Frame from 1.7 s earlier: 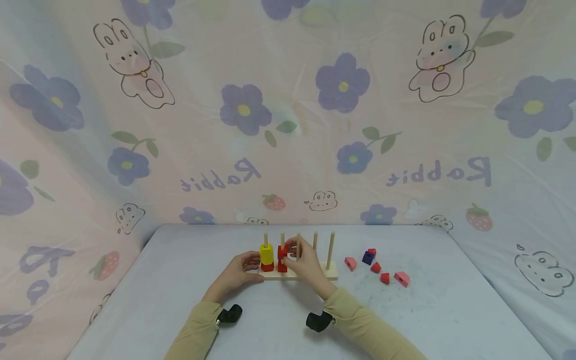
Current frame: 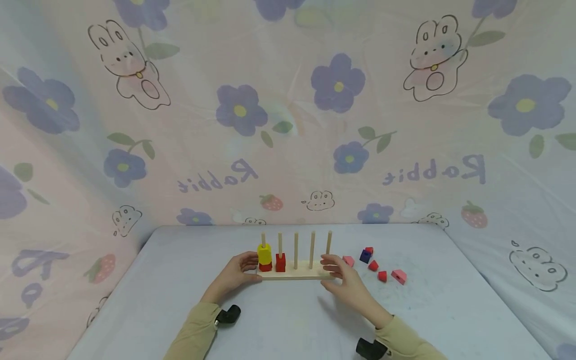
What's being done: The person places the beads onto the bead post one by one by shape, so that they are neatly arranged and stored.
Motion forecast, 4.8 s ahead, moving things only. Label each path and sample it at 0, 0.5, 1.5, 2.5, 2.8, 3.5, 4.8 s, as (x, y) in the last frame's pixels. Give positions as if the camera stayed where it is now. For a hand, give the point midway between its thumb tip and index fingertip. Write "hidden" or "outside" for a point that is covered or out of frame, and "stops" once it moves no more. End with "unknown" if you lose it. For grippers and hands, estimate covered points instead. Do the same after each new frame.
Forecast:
dark blue square bead: (365, 256) (365, 256) (364, 259) (356, 223) (336, 208) (283, 225) (279, 248)
right hand: (324, 271) (356, 251) (367, 256) (358, 223) (338, 208) (284, 225) (283, 248)

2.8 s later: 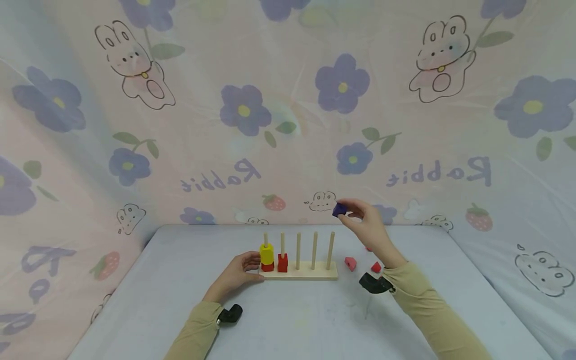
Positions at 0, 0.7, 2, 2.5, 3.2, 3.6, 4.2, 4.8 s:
dark blue square bead: (339, 209) (286, 226) (282, 248) (282, 254) stops
right hand: (341, 210) (287, 226) (286, 248) (287, 255) (311, 272) (342, 271) (379, 268) (386, 277)

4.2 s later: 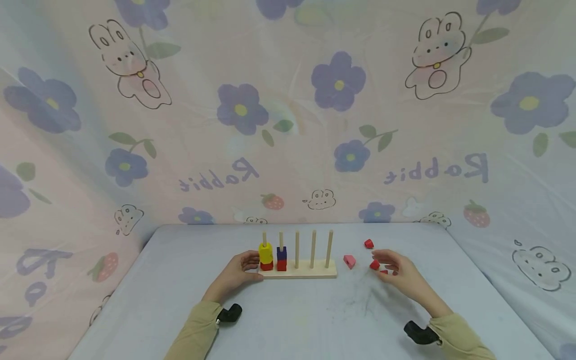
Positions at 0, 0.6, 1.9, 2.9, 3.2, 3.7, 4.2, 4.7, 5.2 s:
red triangular bead: (384, 273) (385, 275) (381, 281) (378, 273) (368, 258) (348, 236) (317, 230) (301, 228) (297, 232)
right hand: (377, 265) (385, 275) (382, 278) (380, 275) (369, 261) (350, 238) (318, 231) (301, 229) (297, 232)

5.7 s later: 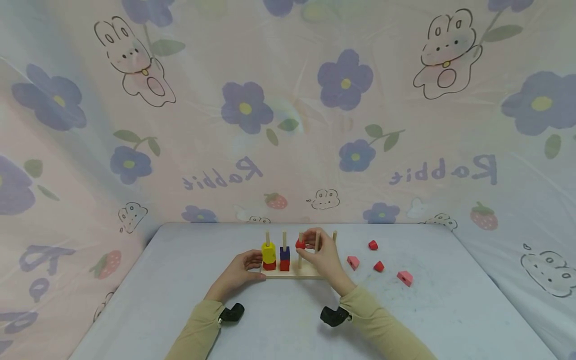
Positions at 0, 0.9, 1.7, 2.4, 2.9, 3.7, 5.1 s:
red triangular bead: (300, 244) (299, 265) stops
right hand: (303, 243) (303, 262) (324, 273) (377, 270) (392, 267) (380, 267) (375, 263)

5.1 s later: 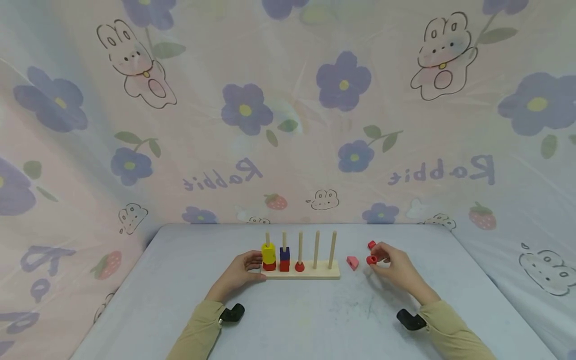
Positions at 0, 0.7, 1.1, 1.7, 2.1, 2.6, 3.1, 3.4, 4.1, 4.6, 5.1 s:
red triangular bead: (371, 260) (354, 235) (325, 228) (303, 230) (300, 234) (300, 235) (300, 237) (301, 240) (300, 261) stops
right hand: (374, 263) (357, 238) (327, 231) (304, 233) (302, 236) (302, 238) (303, 240) (303, 243) (303, 263) (308, 264) (329, 276)

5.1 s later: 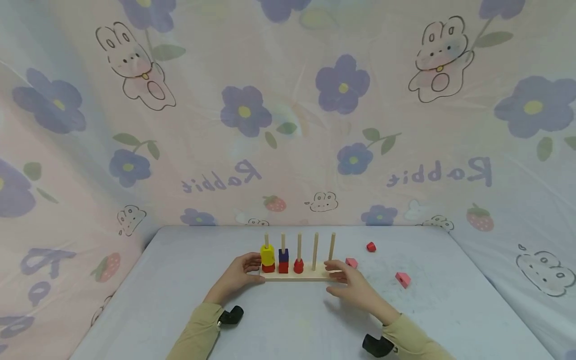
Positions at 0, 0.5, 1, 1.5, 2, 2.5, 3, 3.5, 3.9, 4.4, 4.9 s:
red triangular bead: (371, 247) (371, 247) (371, 247) (371, 246) (371, 249) (368, 240) (354, 223) (328, 213) (308, 221) (300, 230) (300, 238)
right hand: (328, 277) (361, 263) (373, 246) (372, 246) (373, 250) (370, 241) (355, 226) (331, 217) (308, 225) (300, 233) (301, 239)

